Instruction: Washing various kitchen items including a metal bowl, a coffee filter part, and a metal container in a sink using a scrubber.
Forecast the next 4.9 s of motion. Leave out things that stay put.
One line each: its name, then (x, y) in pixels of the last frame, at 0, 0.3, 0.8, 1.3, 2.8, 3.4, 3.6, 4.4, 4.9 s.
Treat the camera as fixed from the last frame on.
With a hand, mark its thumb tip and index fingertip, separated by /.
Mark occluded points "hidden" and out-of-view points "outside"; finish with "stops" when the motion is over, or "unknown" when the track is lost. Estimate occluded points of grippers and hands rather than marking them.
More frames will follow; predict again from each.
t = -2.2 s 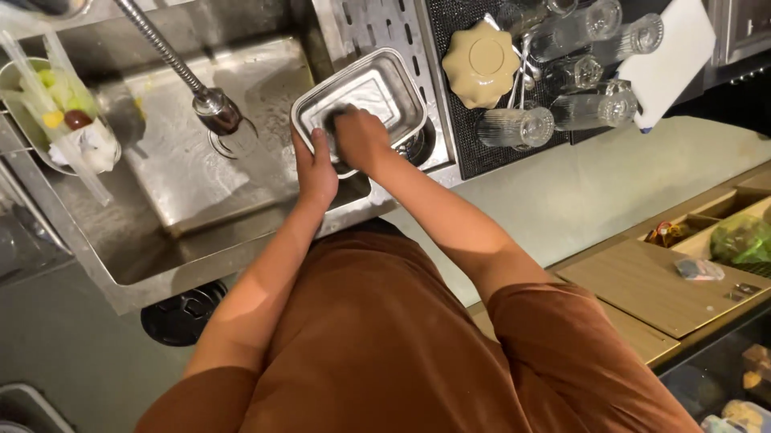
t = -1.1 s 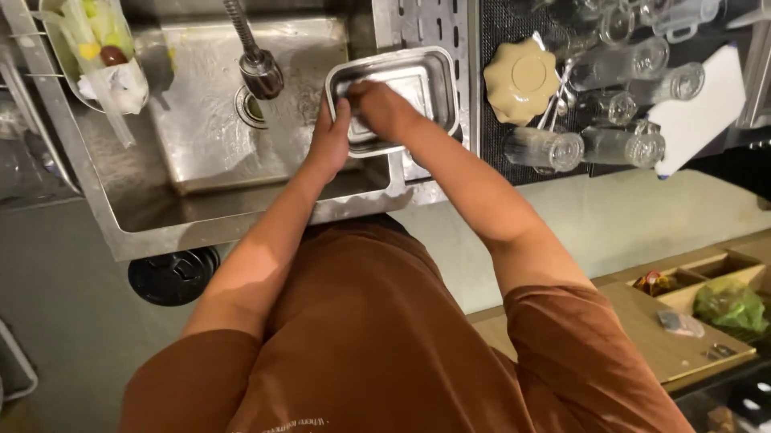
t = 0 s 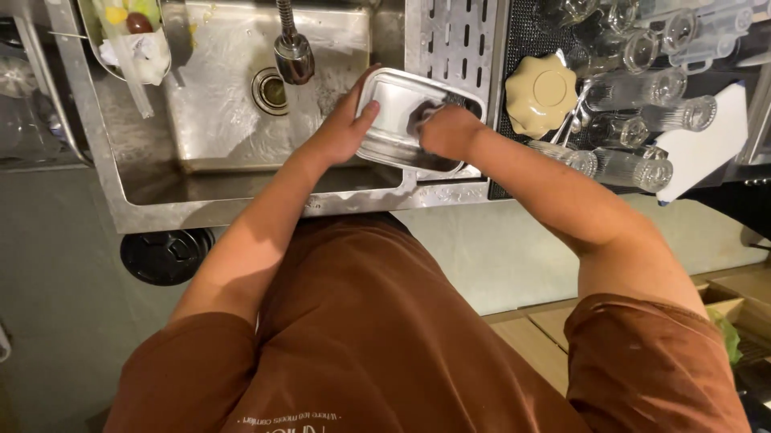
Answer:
rectangular stainless steel container: (416, 120) (429, 115) (427, 118) (416, 101) (408, 96) (393, 76) (372, 88) (302, 109) (308, 98)
steel wool scrubber: (422, 119) (385, 129) (380, 135) hidden (361, 127) (341, 100) (362, 69) (335, 106) (350, 168)
left hand: (377, 103)/(378, 68) (380, 103)/(377, 62) (374, 99)/(353, 73) (374, 95)/(347, 54) (332, 98)/(339, 92) (365, 133)/(331, 83) (351, 142)/(330, 104) (278, 116)/(267, 124) (294, 90)/(262, 96)
right hand: (448, 147)/(442, 143) (389, 128)/(381, 120) (386, 134)/(381, 131) (370, 133)/(367, 127) (343, 127)/(336, 120) (348, 68)/(346, 73) (370, 48)/(367, 62) (326, 85)/(321, 93) (323, 147)/(311, 117)

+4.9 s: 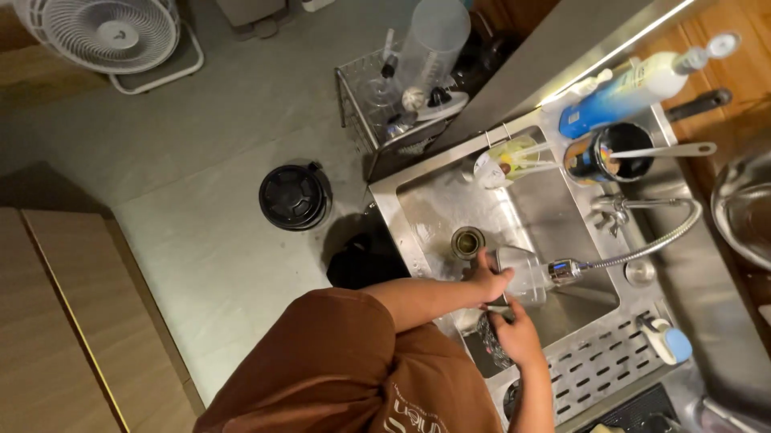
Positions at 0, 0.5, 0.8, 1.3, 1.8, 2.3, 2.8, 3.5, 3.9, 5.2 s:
rectangular stainless steel container: (512, 280) (501, 310) (516, 337) (537, 277) (574, 336) (531, 310) (516, 253) (552, 318) (563, 337) (600, 366)
steel wool scrubber: (493, 338) (531, 360) (521, 377) (533, 374) (558, 403) (565, 405) (554, 403) (599, 398) (601, 363) (566, 349)
left hand: (510, 269)/(479, 246) (546, 307)/(528, 275) (542, 300)/(534, 313) (517, 304)/(517, 277) (534, 298)/(533, 303) (499, 301)/(496, 301) (510, 278)/(486, 240) (531, 297)/(512, 286) (541, 314)/(530, 290) (578, 339)/(587, 308)
right hand: (494, 311)/(502, 290) (548, 346)/(531, 346) (556, 364)/(540, 361) (550, 363)/(569, 347) (561, 397)/(569, 390) (560, 399)/(567, 388) (578, 401)/(565, 390) (615, 403)/(607, 391) (594, 368)/(605, 360) (567, 364)/(566, 367)

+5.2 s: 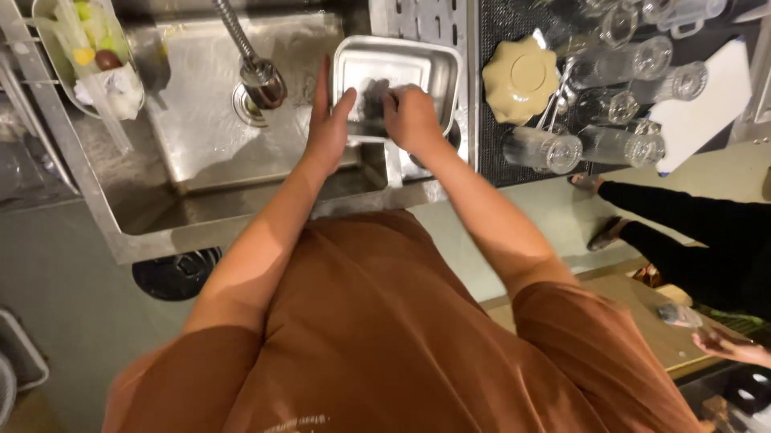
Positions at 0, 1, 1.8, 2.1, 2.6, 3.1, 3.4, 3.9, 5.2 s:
rectangular stainless steel container: (395, 87) (379, 97) (375, 85) (361, 88) (352, 83) (354, 86) (336, 75) (342, 83) (175, 122)
steel wool scrubber: (375, 100) (339, 110) (343, 96) (343, 104) (326, 117) (332, 80) (318, 122) (330, 117) (312, 160)
left hand: (352, 95)/(327, 55) (317, 106)/(318, 96) (329, 112)/(318, 94) (327, 118)/(309, 106) (340, 144)/(338, 116) (336, 151)/(334, 119) (308, 126)/(314, 110) (294, 116)/(299, 108) (228, 168)/(144, 145)
right hand: (389, 110)/(394, 111) (333, 104)/(339, 103) (350, 61)/(343, 61) (346, 75)/(343, 72) (315, 96)/(312, 93) (319, 50)/(316, 49) (305, 101)/(302, 95) (333, 148)/(334, 143) (312, 142)/(305, 144)

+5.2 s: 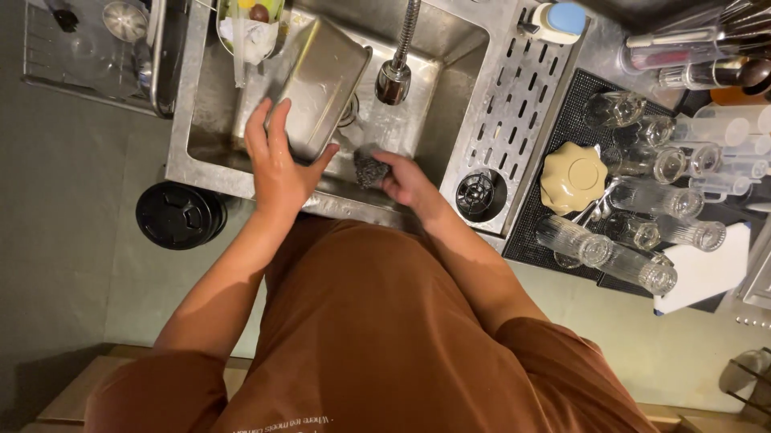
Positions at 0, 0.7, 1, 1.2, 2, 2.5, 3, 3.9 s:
rectangular stainless steel container: (311, 91) (257, 77) (306, 106) (303, 103) (333, 109) (353, 142) (354, 126) (378, 121)
steel wool scrubber: (370, 167) (371, 155) (364, 150) (380, 138) (351, 141) hidden hidden (335, 132)
left hand: (330, 146)/(281, 100) (208, 120)/(178, 86) (273, 149)/(246, 103) (277, 149)/(263, 107) (306, 118)/(296, 89) (320, 124)/(313, 92) (349, 132)/(340, 117) (322, 95)/(325, 92)
right hand: (377, 152)/(369, 151) (377, 132)/(356, 133) (361, 144)/(356, 146) (374, 139)/(373, 133) (350, 146)/(350, 136) (317, 166)/(315, 168) (359, 108)/(354, 104) (331, 149)/(326, 121)

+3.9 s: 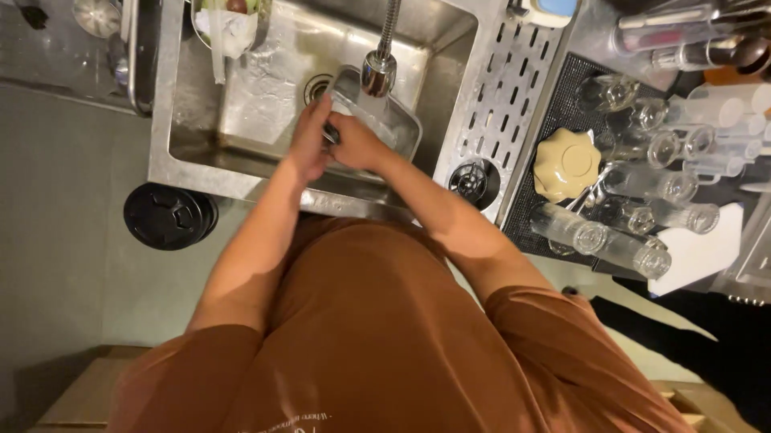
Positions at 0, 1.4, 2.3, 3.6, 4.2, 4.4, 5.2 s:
rectangular stainless steel container: (373, 120) (354, 118) (346, 118) (331, 113) (226, 63) (230, 71) (232, 83)
steel wool scrubber: (330, 132) (337, 122) hidden (375, 118) (353, 145) (351, 145) (354, 127)
left hand: (316, 95)/(320, 92) (316, 110)/(306, 91) (326, 115)/(307, 100) (331, 122)/(298, 101) (235, 107)/(175, 72) (166, 101)/(118, 70) (190, 114)/(148, 81)
right hand: (327, 150)/(322, 121) (337, 109)/(351, 91) (349, 158)/(343, 140) (377, 93)/(363, 91) (340, 128)/(338, 132) (339, 119)/(340, 129) (354, 111)/(345, 119)

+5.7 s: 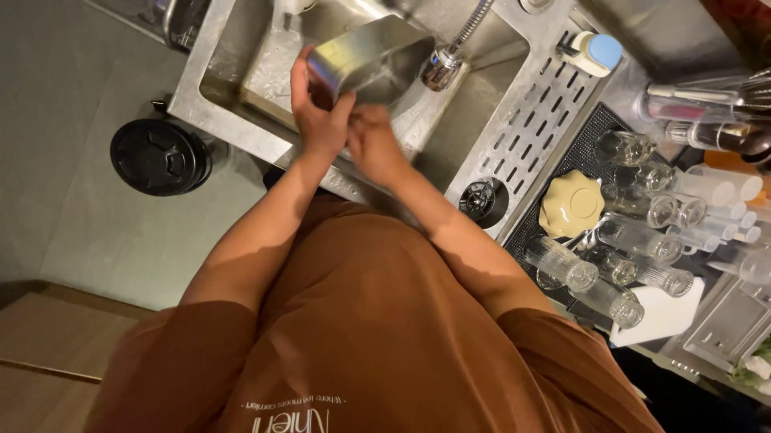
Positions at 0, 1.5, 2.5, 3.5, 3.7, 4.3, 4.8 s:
rectangular stainless steel container: (371, 66) (365, 117) (355, 111) (344, 78) (324, 56) (292, 68) (282, 55)
steel wool scrubber: (354, 126) (388, 106) hidden (370, 161) (420, 137) (557, 104) (557, 104)
left hand: (350, 91)/(312, 42) (352, 103)/(340, 74) (336, 107)/(308, 63) (352, 123)/(355, 84) (327, 112)/(297, 53) (205, 70)/(205, 20) (201, 65)/(218, 41)
right hand: (356, 121)/(355, 113) (403, 96)/(390, 88) (394, 99)/(404, 101) (364, 147)/(361, 146) (418, 122)/(411, 133) (497, 118)/(503, 112) (410, 88)/(405, 83)

